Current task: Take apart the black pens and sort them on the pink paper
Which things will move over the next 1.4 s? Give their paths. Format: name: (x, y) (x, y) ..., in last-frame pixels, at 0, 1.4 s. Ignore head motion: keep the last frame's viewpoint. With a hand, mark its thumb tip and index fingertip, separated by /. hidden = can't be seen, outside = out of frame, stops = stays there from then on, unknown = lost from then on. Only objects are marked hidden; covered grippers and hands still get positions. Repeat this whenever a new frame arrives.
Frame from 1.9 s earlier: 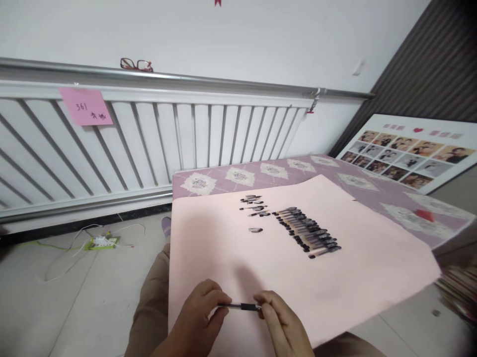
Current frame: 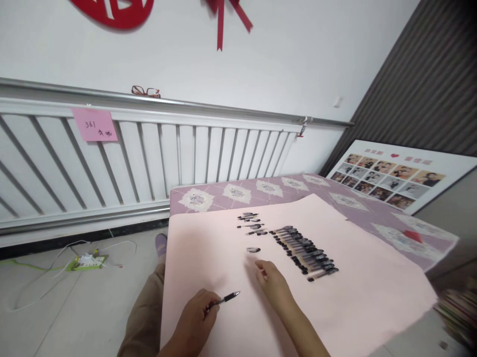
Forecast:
clear pen cap with black clip: (253, 249) (249, 294)
right hand: (259, 269)/(254, 263) (246, 292)/(245, 290)

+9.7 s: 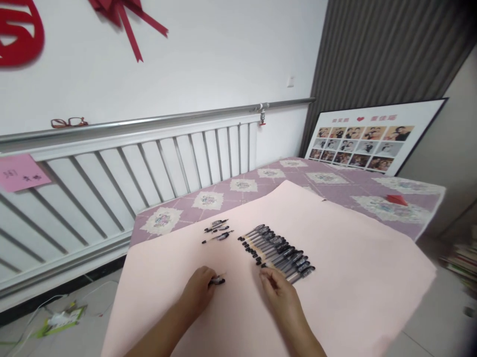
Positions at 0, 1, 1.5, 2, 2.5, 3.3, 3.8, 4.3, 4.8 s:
black gel pen: (213, 283) (201, 314) (194, 306) (197, 313) (199, 327) (200, 325) (200, 322) stops
clear pen cap with black clip: (219, 282) (223, 310) (219, 308) stops
small black pen end plug: hidden (199, 327) (199, 328) (225, 298) (223, 313) (224, 317) (223, 316) (223, 319) hidden
left hand: (211, 285)/(217, 282) (195, 317)/(200, 313) (185, 310)/(190, 303) (188, 322)/(192, 323) (190, 336)/(195, 336) (189, 333)/(194, 333) (188, 330)/(193, 331) (189, 326)/(196, 327) (189, 326)/(195, 327)
right hand: (262, 276)/(258, 273) (231, 304)/(227, 300) (206, 323)/(202, 328) (225, 302)/(223, 301) (225, 315)/(222, 314) (228, 318)/(224, 320) (225, 317)/(223, 320) (225, 305)/(225, 329) (223, 309)/(226, 334)

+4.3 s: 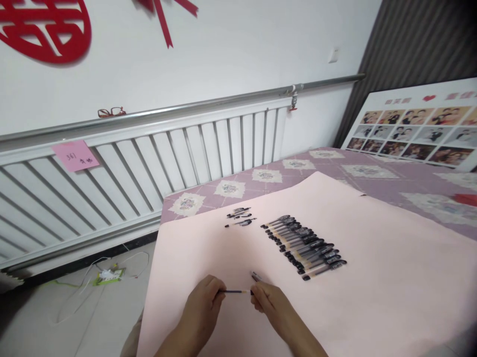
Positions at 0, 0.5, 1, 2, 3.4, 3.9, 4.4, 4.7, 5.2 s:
black gel pen: (230, 292) (229, 291) (228, 291) (220, 301) (219, 299) (232, 277) (232, 283) (231, 280) (233, 283)
small black pen end plug: (252, 293) hidden hidden (218, 330) (194, 304) (209, 271) (208, 280) stops
left hand: (220, 293)/(226, 295) (220, 293)/(225, 295) (220, 292)/(226, 295) (223, 279)/(228, 279) (230, 300)/(235, 284) (209, 269)/(205, 262) (218, 277)/(215, 275) stops
right hand: (253, 282)/(252, 302) (252, 285)/(254, 305) (250, 286)/(254, 303) (233, 313)/(230, 321) (238, 296)/(235, 298) (250, 281)/(249, 282) (253, 281)/(254, 294) (253, 280)/(249, 279) (255, 280)/(259, 300)

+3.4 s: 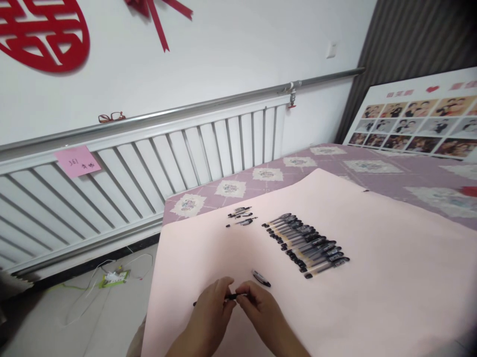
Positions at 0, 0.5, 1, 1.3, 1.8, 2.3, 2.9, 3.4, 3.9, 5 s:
black gel pen: (221, 298) (233, 276) (233, 282) (232, 279) (233, 283) (232, 284) (231, 283) (231, 284) (220, 286) (219, 281)
clear pen cap with black clip: (262, 279) (262, 279) (262, 279) (262, 279) (262, 279) (262, 279) (262, 279) (262, 279) (262, 279) (260, 290)
small black pen end plug: (195, 303) (210, 271) (208, 280) (206, 278) (207, 279) (206, 280) (207, 279) (206, 278) (197, 274) (195, 272)
left hand: (231, 299)/(236, 284) (210, 269)/(206, 262) (218, 276)/(216, 275) (216, 276)/(214, 274) (218, 277)/(215, 274) (216, 278)/(214, 276) (217, 277)/(216, 274) (216, 277)/(215, 276) (220, 278)/(219, 279) (219, 275)/(217, 272)
right hand: (240, 295)/(236, 298) (251, 280)/(250, 281) (254, 280)/(255, 293) (254, 279)/(250, 278) (255, 279)/(260, 299) (254, 282)/(256, 294) (255, 279)/(251, 287) (252, 284)/(256, 298) (253, 282)/(252, 289) (256, 285)/(254, 282)

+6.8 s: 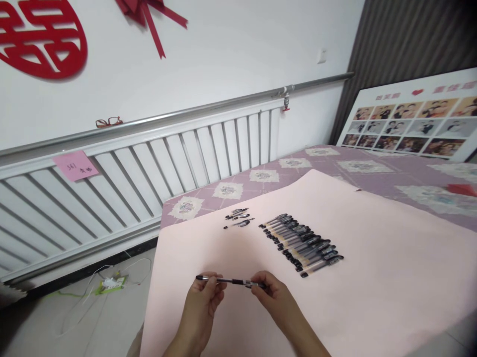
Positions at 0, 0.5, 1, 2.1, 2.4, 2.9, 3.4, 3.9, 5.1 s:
black gel pen: (224, 281) (227, 284) (225, 281) (231, 284) (232, 286) (222, 279) (236, 292) (235, 290) (226, 288)
clear pen cap with black clip: (255, 285) (249, 288) (257, 285) (251, 282) (253, 281) (274, 287) (271, 285) (270, 285) (246, 290)
small black pen end plug: (199, 278) (205, 280) (201, 278) (209, 289) (211, 290) (201, 283) (213, 293) (212, 292) (204, 284)
left hand: (216, 275)/(215, 274) (224, 280)/(221, 278) (219, 276)/(216, 275) (227, 284)/(223, 282) (229, 284)/(225, 282) (217, 279)/(214, 275) (231, 290)/(227, 286) (229, 289)/(226, 285) (223, 283)/(220, 280)
right hand: (252, 287)/(252, 285) (246, 290)/(246, 289) (251, 284)/(251, 282) (245, 279)/(245, 278) (244, 277)/(244, 280) (273, 272)/(279, 265) (271, 268)/(277, 267) (272, 268)/(276, 267) (245, 295)/(241, 291)

